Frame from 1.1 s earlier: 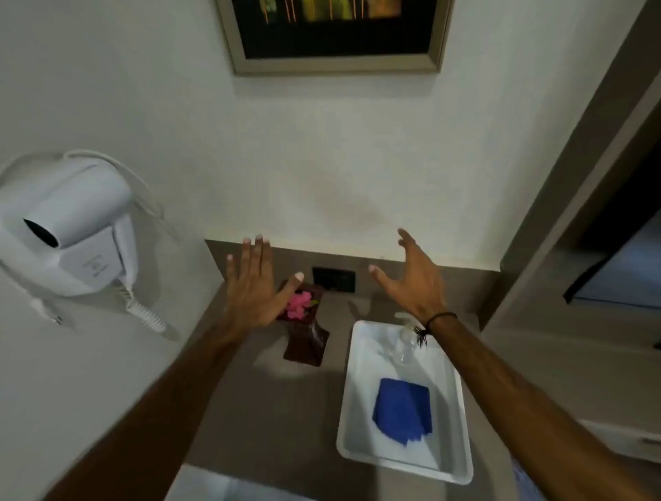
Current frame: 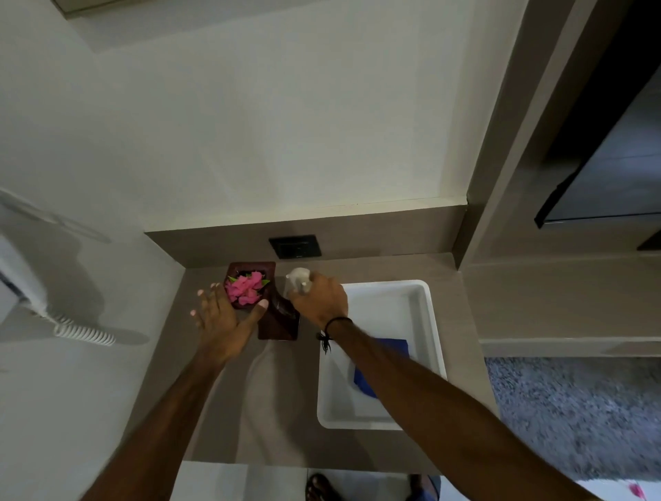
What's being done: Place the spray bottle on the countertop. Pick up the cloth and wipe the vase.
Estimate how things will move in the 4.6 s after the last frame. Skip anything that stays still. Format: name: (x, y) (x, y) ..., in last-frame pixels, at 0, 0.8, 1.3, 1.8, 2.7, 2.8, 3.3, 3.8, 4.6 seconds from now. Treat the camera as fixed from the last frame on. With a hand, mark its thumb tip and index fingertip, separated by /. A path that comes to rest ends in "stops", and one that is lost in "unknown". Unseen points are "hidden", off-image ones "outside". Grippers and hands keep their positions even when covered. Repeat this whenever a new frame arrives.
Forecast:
clear spray bottle: (299, 284) (384, 287) stops
blue cloth: (380, 364) (380, 364) (372, 362) (279, 294) (277, 304) (282, 306) (277, 303) (300, 301) (319, 316)
left hand: (262, 302)/(218, 284) (262, 301)/(216, 286) (264, 301)/(216, 285) (263, 300)/(216, 284) (264, 299)/(217, 284) (264, 299)/(216, 285) (263, 300)/(217, 285) (264, 300)/(216, 287) (276, 315)/(256, 300)
right hand: (288, 290)/(303, 287) (367, 298)/(394, 280) (361, 356)/(378, 348) (272, 312)/(278, 293) (274, 315)/(284, 293) (279, 324)/(287, 301) (274, 314)/(283, 292) (290, 322)/(297, 294) (329, 310)/(328, 307)

